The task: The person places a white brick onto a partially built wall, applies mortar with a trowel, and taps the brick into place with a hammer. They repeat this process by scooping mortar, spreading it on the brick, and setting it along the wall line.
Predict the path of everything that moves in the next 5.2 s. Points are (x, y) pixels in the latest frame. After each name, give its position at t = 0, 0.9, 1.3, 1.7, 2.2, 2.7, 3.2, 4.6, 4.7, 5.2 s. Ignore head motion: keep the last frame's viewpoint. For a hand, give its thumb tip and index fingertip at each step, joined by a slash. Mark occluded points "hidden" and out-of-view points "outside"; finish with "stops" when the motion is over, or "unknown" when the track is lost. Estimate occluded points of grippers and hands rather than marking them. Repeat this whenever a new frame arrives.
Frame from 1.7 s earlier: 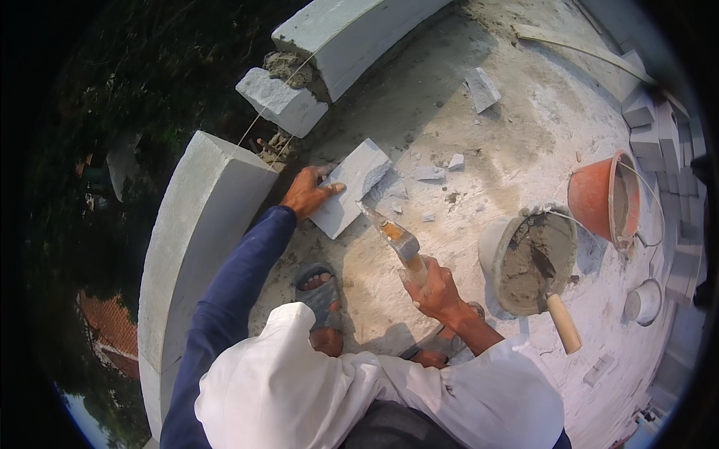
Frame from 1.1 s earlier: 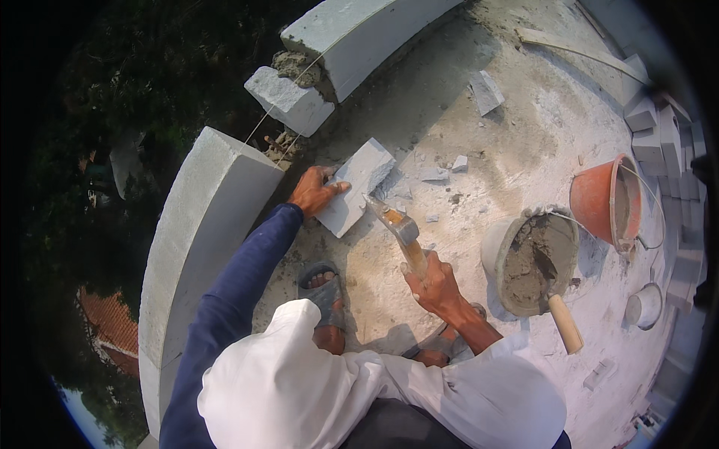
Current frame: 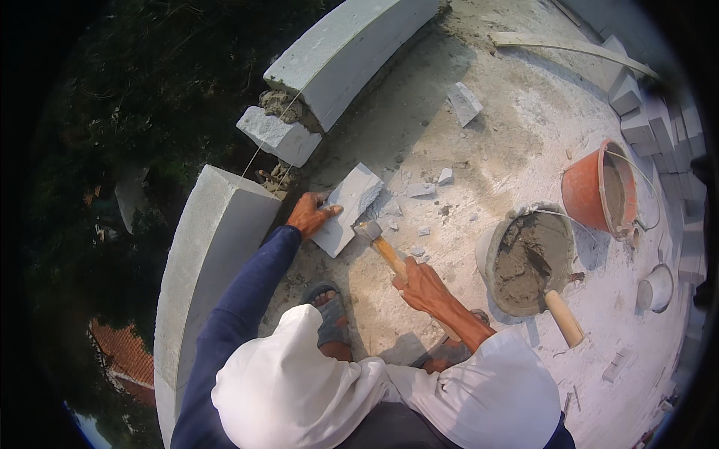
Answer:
chipped white brick piece: (346, 209) (323, 257) (218, 163) (145, 131) (202, 145) (239, 158) (243, 152) (260, 161) (260, 162) (252, 159)
wooden-handled hatchet hammer: (389, 255) (433, 260) stops
left hand: (338, 207)/(331, 197) (302, 230)/(319, 236) (99, 167)/(183, 111) (93, 158)/(108, 119) (202, 147)/(176, 127) (247, 163)/(218, 135) (254, 167)/(225, 137) (218, 142)/(238, 145) (219, 149)/(239, 144) (220, 168)/(241, 138)
right hand: (397, 280)/(411, 271) (407, 261)/(404, 219) (337, 132)/(293, 88) (216, 133)/(201, 97) (330, 109)/(329, 75) (359, 122)/(356, 95) (364, 138)/(361, 113) (290, 199)/(295, 166) stops

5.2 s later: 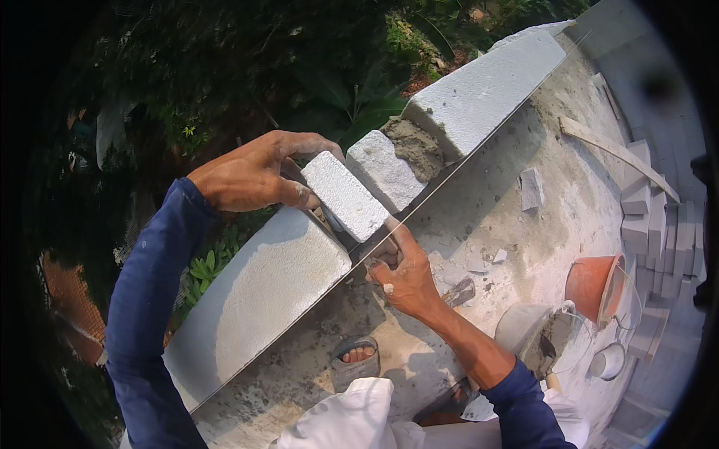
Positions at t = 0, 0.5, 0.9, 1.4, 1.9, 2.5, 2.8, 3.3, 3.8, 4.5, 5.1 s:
chipped white brick piece: (343, 198) (279, 122) (562, 352) (403, 317) (410, 321) (411, 308) (412, 307) (408, 305) (406, 309) stops
wooden-handled hatchet hammer: (458, 305) (458, 305) (451, 322) (466, 338) (483, 365) (470, 366) (466, 364) (477, 362) (491, 356) (479, 353) (454, 339)
left hand: (306, 207)/(337, 162) (217, 146)/(249, 56) outside/(591, 257) (390, 288)/(409, 290) (393, 311)/(411, 303) (394, 299)/(414, 293) (398, 298)/(417, 289) (389, 296)/(408, 290) stops
right hand: (372, 262)/(380, 215) (475, 357)/(475, 335) (453, 361)/(465, 342) (457, 366)/(467, 348) (467, 381)/(478, 364) (465, 383)/(474, 369) (461, 377)/(473, 361) (465, 373)/(473, 363) (461, 374)/(471, 354) (461, 364)/(468, 353) (451, 359)/(464, 349)

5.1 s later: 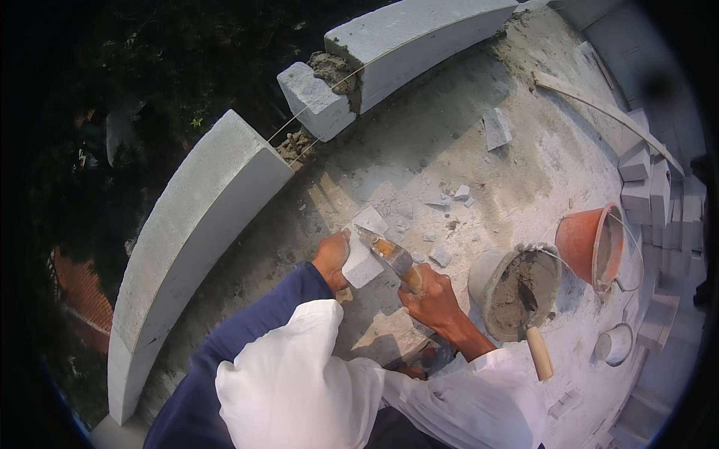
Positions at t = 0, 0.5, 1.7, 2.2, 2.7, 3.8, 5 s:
chipped white brick piece: (363, 248) (366, 249) (218, 41) (229, 49) (255, 84) (280, 114) (279, 116)
wooden-handled hatchet hammer: (402, 267) (442, 266) (418, 275) stops
left hand: (348, 229)/(366, 229) (350, 232)/(369, 232) (162, 92)/(187, 20) (197, 70)/(219, 21) (244, 101)/(267, 59) (262, 88)/(278, 97) (264, 99)/(278, 96)
right hand: (402, 292)/(416, 280) (414, 289)/(422, 275) (413, 289)/(426, 275) (394, 105)/(408, 69) (260, 94)/(272, 62) (273, 79)/(290, 64) (247, 54)/(260, 73)

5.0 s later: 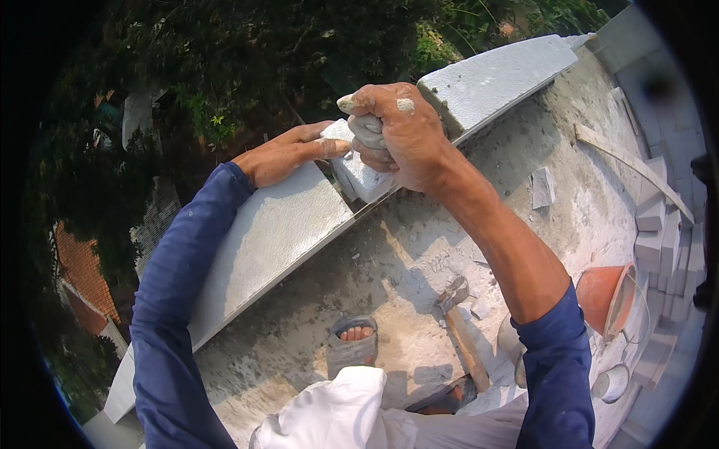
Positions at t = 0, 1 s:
left hand: (347, 146)/(348, 134) (322, 153)/(357, 122)
right hand: (349, 94)/(366, 126) (496, 268)/(513, 288)

